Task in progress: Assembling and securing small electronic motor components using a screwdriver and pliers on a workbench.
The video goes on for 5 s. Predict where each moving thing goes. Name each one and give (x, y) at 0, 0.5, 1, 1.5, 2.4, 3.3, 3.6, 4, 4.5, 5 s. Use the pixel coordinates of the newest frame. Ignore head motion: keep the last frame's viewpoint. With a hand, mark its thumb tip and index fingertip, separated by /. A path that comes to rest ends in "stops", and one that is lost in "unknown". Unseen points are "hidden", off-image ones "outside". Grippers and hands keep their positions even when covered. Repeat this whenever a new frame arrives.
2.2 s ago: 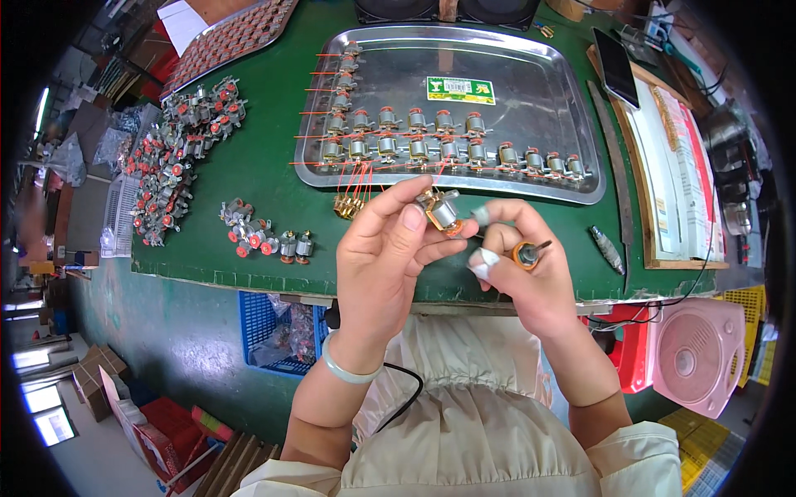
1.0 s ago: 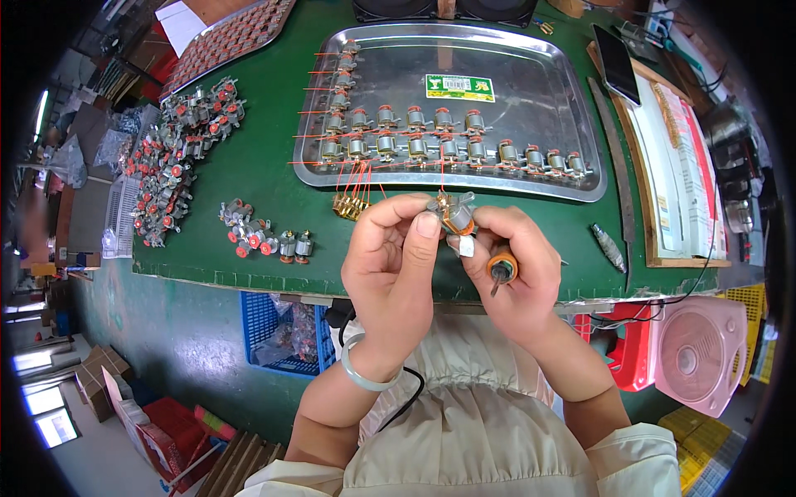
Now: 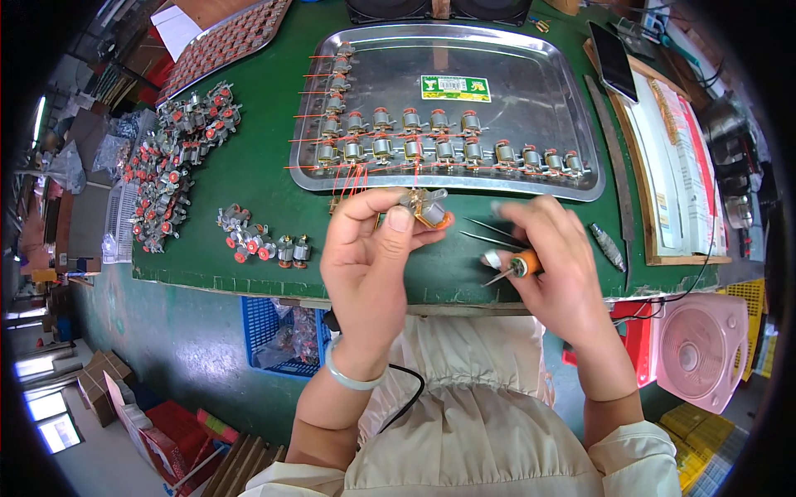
small silver motor with orange wheel: (430, 210) (437, 214) (449, 217) (450, 215) (436, 210) (434, 214) (436, 211) (439, 207) (472, 239) (470, 230)
orange-handled screwdriver: (522, 265) (555, 263) (527, 305) (547, 293) (560, 292) (553, 259) (555, 253) (534, 266) (529, 283) (526, 274)
metal tweezers: (495, 236) (509, 229) (487, 256) (488, 255) (492, 263) (483, 253) (485, 251) (506, 242) hidden hidden
left hand: (402, 214)/(404, 190) (422, 225)/(422, 211) (454, 246)/(433, 219) (455, 245)/(430, 224) (450, 238)/(426, 225) (445, 237)/(436, 230) (449, 233)/(439, 229) (433, 215)/(416, 200) (452, 217)/(453, 220) (465, 244)/(449, 210)
right hand: (504, 264)/(506, 223) (522, 255)/(526, 232) (503, 281)/(499, 254) (504, 284)/(497, 260) (511, 288)/(500, 266) (505, 270)/(485, 265) (505, 267)/(487, 263) (527, 257)/(526, 233) (508, 251)/(505, 229) (505, 235)/(503, 220)

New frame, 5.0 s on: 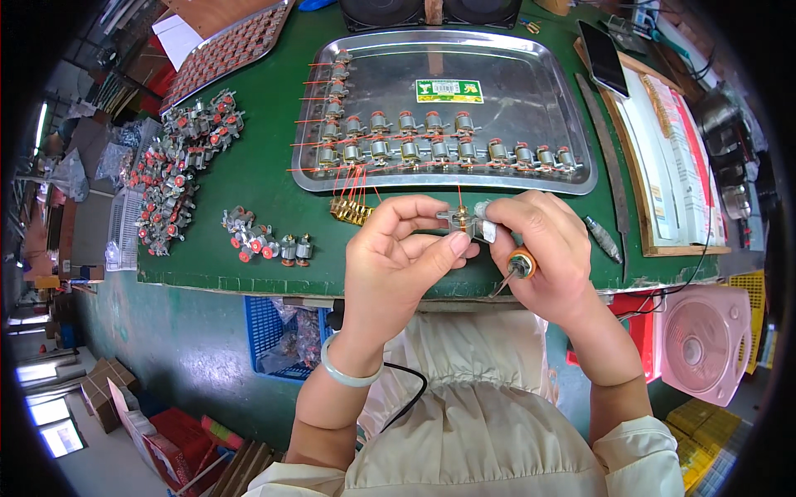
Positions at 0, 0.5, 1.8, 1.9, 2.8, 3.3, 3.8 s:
small silver motor with orange wheel: (464, 224) (462, 225) (461, 220) (461, 219) (458, 241) stops
orange-handled screwdriver: (520, 265) (517, 263) (511, 262) (511, 260) (509, 188) (508, 184) (502, 185)
left hand: (459, 238)/(443, 205) (454, 238)/(440, 208) (452, 231)/(444, 194) (454, 232)/(445, 192) (458, 251)/(458, 223) stops
right hand: (498, 228)/(495, 212) (495, 228)/(492, 212) (489, 231)/(488, 209) (492, 237)/(492, 210) (513, 198)/(522, 123) (513, 183)/(521, 130) (502, 187)/(507, 127)

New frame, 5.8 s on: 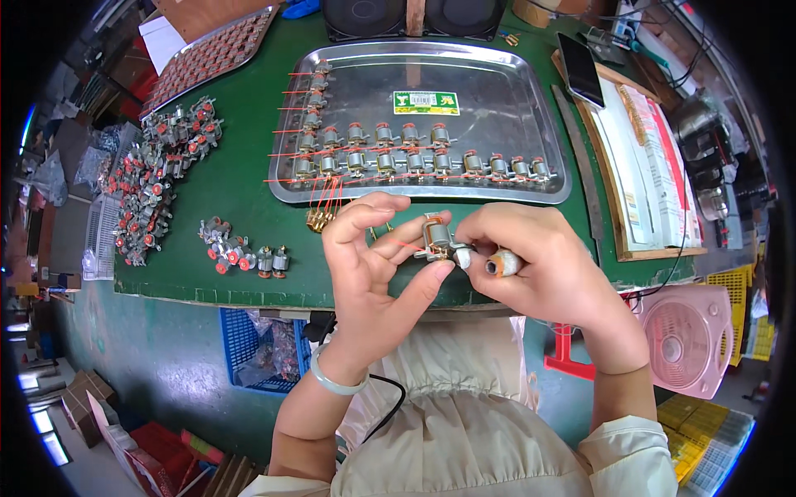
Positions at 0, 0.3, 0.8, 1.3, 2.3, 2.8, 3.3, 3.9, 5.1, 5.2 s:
small silver motor with orange wheel: (438, 240) (483, 124) (470, 134) stops
small silver motor with orange wheel: (281, 261) (281, 261) (281, 261) (278, 262) (296, 256) (319, 257) (322, 251) (337, 248) (365, 244) (364, 241)
orange-handled screwdriver: (501, 265) (513, 142) (498, 143) (290, 276) (342, 287) (366, 282) (378, 242) (391, 226) (434, 213) (435, 210)
brass bracket with red wire: (354, 227) (354, 227) (354, 227) hidden hidden hidden hidden hidden (382, 225) (382, 223)
left hand: (446, 270)/(387, 210) (387, 255)/(312, 188) (233, 254)/(228, 233) (272, 264)/(270, 243) (309, 267)/(292, 234) (333, 270)/(315, 240) (311, 258)/(302, 235) (336, 267)/(325, 246) (350, 245)/(347, 226) (350, 240)/(347, 223)
right hand: (475, 261)/(477, 235) (515, 145)/(504, 131) (507, 143)/(495, 131) (296, 283)/(304, 248) (333, 259)/(304, 236) (360, 262)/(327, 238) (350, 259)/(347, 241) (356, 238)/(346, 226) (392, 231)/(386, 187) (388, 230)/(383, 189)

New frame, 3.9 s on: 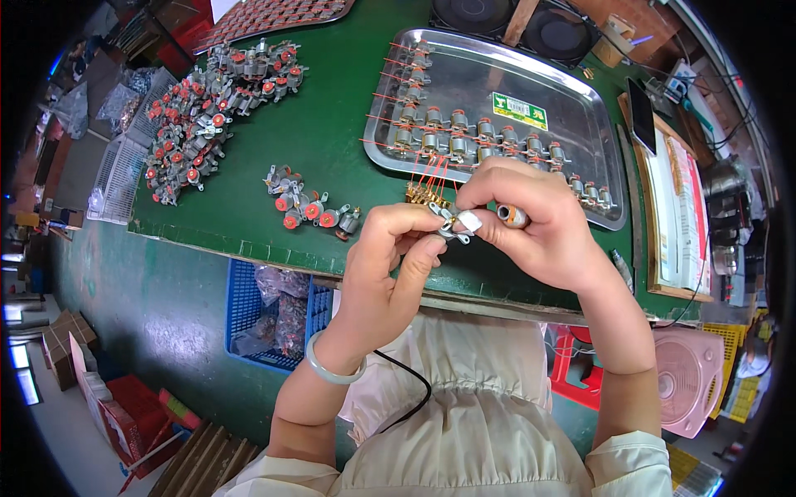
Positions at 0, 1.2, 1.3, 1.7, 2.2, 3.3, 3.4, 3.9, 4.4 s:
small silver motor with orange wheel: (453, 226) (478, 228) (479, 225) (481, 224) (486, 228) (486, 223) (484, 220) (476, 184) (479, 183)
orange-handled screwdriver: (511, 216) (539, 215) (542, 212) (542, 217) (546, 222) (593, 250) (580, 251) (535, 256) (519, 250)
brass bracket with red wire: hidden (477, 215) (479, 213) (480, 212) (483, 216) (473, 217) (468, 212) (470, 189) (469, 185)
left hand: (438, 245)/(433, 222) (461, 226)/(456, 207) (464, 221)/(458, 204) (467, 220)/(462, 204) unknown
right hand: (471, 220)/(467, 206) (504, 221)/(494, 180) (503, 220)/(492, 181) (504, 223)/(493, 188) (508, 226)/(501, 190) (572, 220)/(568, 186) (592, 217)/(579, 197) (527, 267)/(539, 233) (542, 245)/(510, 231)

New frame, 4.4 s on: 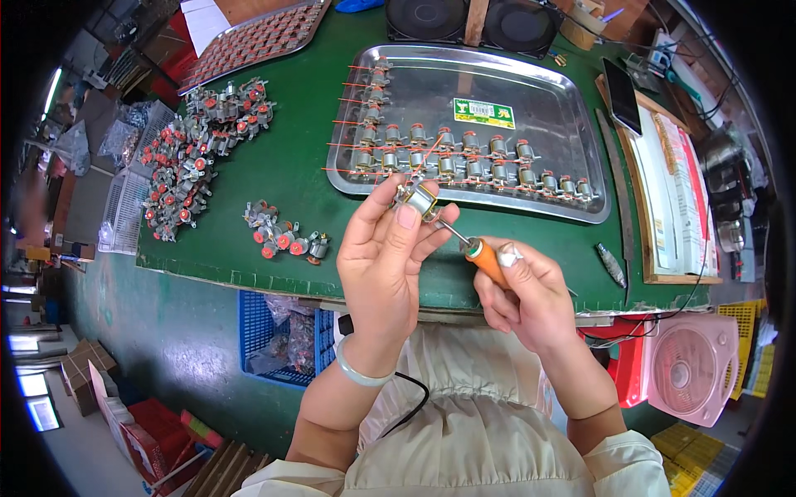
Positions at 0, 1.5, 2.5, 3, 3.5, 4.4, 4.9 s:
small silver motor with orange wheel: (419, 201) (423, 210) (461, 253) (463, 252) (461, 249) stops
orange-handled screwdriver: (485, 258) (496, 260) (506, 202) (498, 200) (496, 188) stops
brass bracket with red wire: (425, 200) (413, 206) (460, 250) (461, 251) (461, 248) (462, 241) (465, 242)
left hand: (406, 211)/(397, 175) (411, 223)/(399, 183) (457, 266)/(460, 236) (458, 263)/(463, 236) (456, 262)/(457, 234) (461, 257)/(461, 230) (465, 256)/(464, 230)
right hand: (506, 252)/(476, 240) (504, 253)/(500, 252) (514, 211)/(512, 145) (503, 203)/(494, 144) (503, 186)/(491, 131) (495, 163)/(493, 116) (502, 154)/(491, 112)

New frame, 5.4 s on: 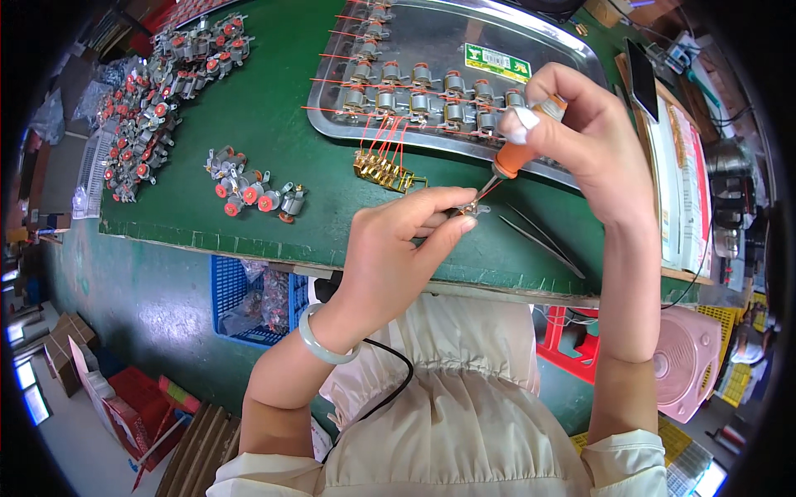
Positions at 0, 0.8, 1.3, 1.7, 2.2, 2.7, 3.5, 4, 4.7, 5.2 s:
small silver motor with orange wheel: (466, 210) (480, 215) (486, 214) (476, 201) (444, 158) (459, 169) (481, 186) (487, 189) (490, 185) (492, 165)
orange-handled screwdriver: (517, 152) (566, 210) (580, 214) (581, 227) (524, 251) (516, 234) (533, 235) (545, 221) (548, 226) (561, 240)
metal tweezers: (542, 242) (542, 242) (542, 242) (542, 242) hidden hidden hidden hidden hidden (531, 217)
brass bracket with red wire: (466, 207) (471, 208) (475, 208) (467, 195) (452, 161) (459, 169) (470, 182) (476, 185) (480, 181) (485, 174)
left hand: (465, 225)/(465, 192) (453, 192)/(476, 173) (458, 194)/(481, 177) (467, 211)/(466, 157) (423, 165)/(433, 131) unknown
right hand: (511, 117)/(522, 112) (520, 205)/(505, 189) (534, 197)/(521, 184) (606, 191)/(561, 189) (514, 258)/(528, 230) (502, 249)/(517, 205) (484, 224)/(495, 189) (505, 215)/(476, 209) (495, 216)/(493, 202) (542, 243)/(552, 216)

